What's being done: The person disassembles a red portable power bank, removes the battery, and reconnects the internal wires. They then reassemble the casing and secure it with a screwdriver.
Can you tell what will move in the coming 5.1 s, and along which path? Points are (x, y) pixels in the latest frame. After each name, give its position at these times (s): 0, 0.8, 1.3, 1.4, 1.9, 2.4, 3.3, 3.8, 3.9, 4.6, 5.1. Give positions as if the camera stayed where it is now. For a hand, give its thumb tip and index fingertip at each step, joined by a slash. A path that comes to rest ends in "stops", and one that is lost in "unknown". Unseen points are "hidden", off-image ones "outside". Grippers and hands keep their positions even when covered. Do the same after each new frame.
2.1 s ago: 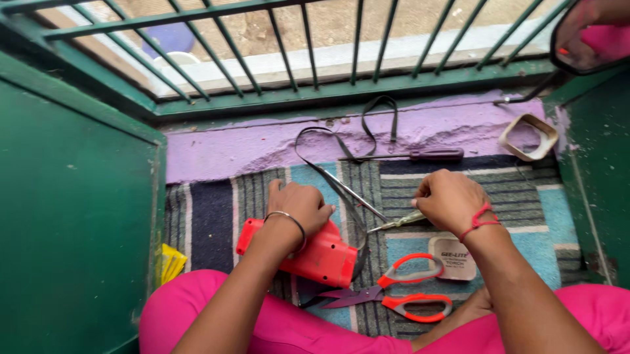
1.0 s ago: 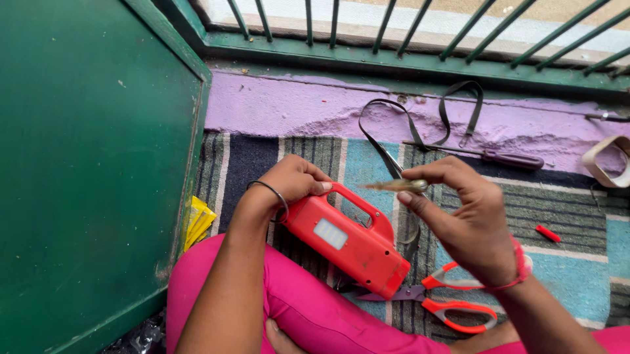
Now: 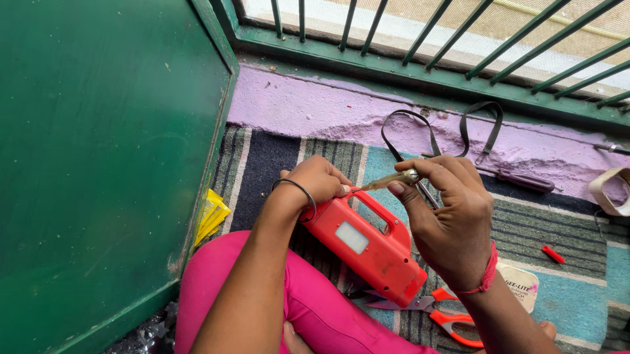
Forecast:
red plastic torch with handle: (364, 248) (375, 238) (370, 250) (369, 253) (375, 256) (377, 266) (368, 201) (365, 200) (364, 199) (365, 208) (362, 211)
clear-handled tester screwdriver: (388, 181) (374, 180) (357, 201) (360, 201) (394, 203) (423, 204) (477, 219) (499, 238) stops
small dark screw: hidden hidden hidden hidden hidden hidden (384, 260) hidden hidden hidden (423, 231)
left hand: (349, 191)/(351, 188) (338, 189)/(348, 187) (333, 180)/(342, 170) (335, 177)/(343, 168) (358, 183)/(350, 182) (376, 195)/(370, 177) (399, 227)/(398, 157) (397, 224)/(398, 155) (387, 226)/(397, 157) (385, 235)/(389, 166) (383, 235)/(392, 170)
right hand: (393, 182)/(402, 165) (377, 174)/(391, 169) (381, 213)/(365, 201) (390, 210)/(372, 199) (373, 210)/(384, 208) (430, 210)/(423, 206) (489, 224)/(484, 213) (385, 276)/(384, 272) (384, 279)/(385, 275) (409, 271)/(400, 267) (424, 233)/(427, 190)

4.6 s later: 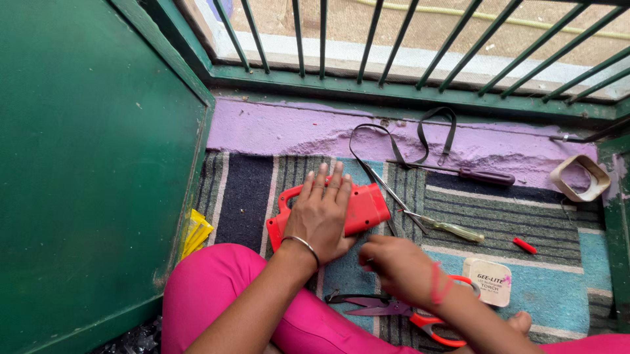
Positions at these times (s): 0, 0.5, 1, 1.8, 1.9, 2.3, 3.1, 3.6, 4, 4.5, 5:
clear-handled tester screwdriver: (448, 227) (448, 227) (448, 227) (443, 199) (421, 222) (389, 228) hidden hidden (368, 228) (368, 220) (369, 218)
left hand: (351, 237)/(344, 174) (349, 237)/(347, 177) (350, 238)/(346, 177) (352, 238)/(344, 175) (354, 233)/(341, 175) (356, 231)/(340, 174) (361, 230)/(341, 174) (360, 227)/(344, 175) (358, 227)/(339, 172) (356, 236)/(347, 174) (355, 235)/(348, 173)
right hand: (379, 269)/(370, 266) (375, 227)/(369, 188) (367, 227)/(358, 189) (443, 214)/(447, 197) (420, 228)/(426, 211) (382, 237)/(390, 222) (360, 235)/(345, 205) (365, 233)/(349, 204) (370, 236)/(355, 197) (360, 230)/(359, 203) (354, 220)/(359, 200)

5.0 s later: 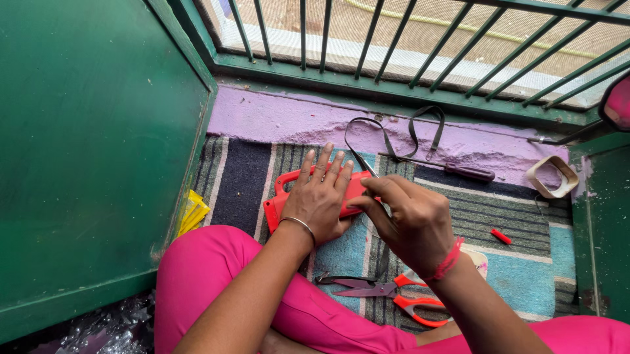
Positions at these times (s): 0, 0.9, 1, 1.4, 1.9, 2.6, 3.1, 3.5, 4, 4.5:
left hand: (350, 219)/(347, 159) (351, 216)/(347, 160) (352, 215)/(346, 159) (353, 217)/(346, 160) (349, 217)/(345, 160) (348, 218)/(346, 161) (347, 217)/(345, 162) (348, 220)/(348, 163) (351, 212)/(350, 164) (350, 197)/(354, 164)
right hand: (355, 198)/(361, 180) (359, 194)/(357, 170) (363, 199)/(356, 176) (360, 200)/(364, 180) (365, 208)/(362, 184) (361, 196)/(378, 191) (364, 204)/(364, 189) (367, 216)/(363, 186) (357, 201)/(393, 201) (364, 201)/(374, 193)

